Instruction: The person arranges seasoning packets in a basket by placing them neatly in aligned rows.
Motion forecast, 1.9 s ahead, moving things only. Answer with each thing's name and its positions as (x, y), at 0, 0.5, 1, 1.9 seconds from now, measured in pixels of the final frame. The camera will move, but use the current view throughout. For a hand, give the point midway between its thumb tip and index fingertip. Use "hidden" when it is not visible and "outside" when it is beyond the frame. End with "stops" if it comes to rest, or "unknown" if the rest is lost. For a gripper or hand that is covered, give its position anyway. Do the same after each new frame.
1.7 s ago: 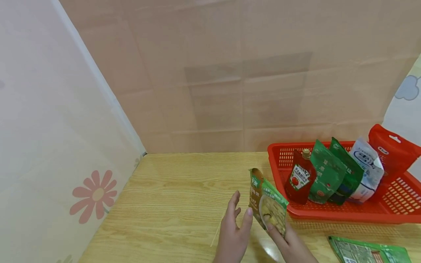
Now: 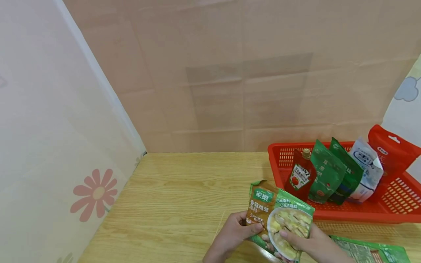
green and brown Knorr soup packet: (280, 221) (285, 223) (293, 221) (304, 171)
left hand: (270, 223) (275, 226) (275, 219) (303, 215)
right hand: (286, 227) (289, 229) (301, 224) (315, 190)

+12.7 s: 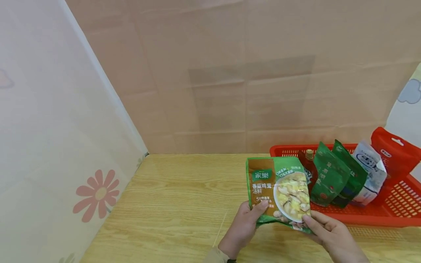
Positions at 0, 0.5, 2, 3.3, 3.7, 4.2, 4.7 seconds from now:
green and brown Knorr soup packet: (278, 192) (283, 194) (275, 192) (266, 186) (268, 184) (276, 173) (291, 164)
left hand: (278, 202) (281, 205) (295, 206) (280, 204) (282, 200) (290, 196) (298, 180)
right hand: (309, 216) (303, 222) (287, 225) (358, 217) (385, 226) (389, 225) (388, 224)

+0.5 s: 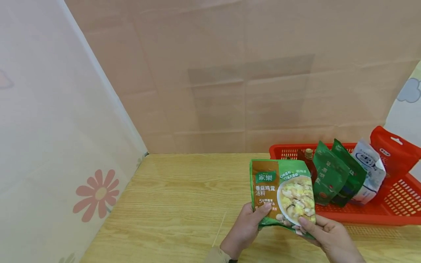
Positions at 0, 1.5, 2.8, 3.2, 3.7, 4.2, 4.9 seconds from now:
green and brown Knorr soup packet: (283, 194) (274, 191) (266, 186) (268, 183) (276, 172) (291, 164) (296, 173)
left hand: (281, 204) (294, 205) (279, 204) (281, 199) (289, 195) (297, 180) (305, 191)
right hand: (302, 221) (286, 224) (357, 215) (384, 224) stops

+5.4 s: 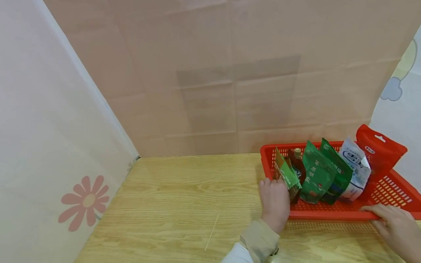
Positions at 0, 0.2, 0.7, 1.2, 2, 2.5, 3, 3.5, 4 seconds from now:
left hand: (286, 193) (287, 193) (291, 196) (287, 193) (291, 193) (295, 199) stops

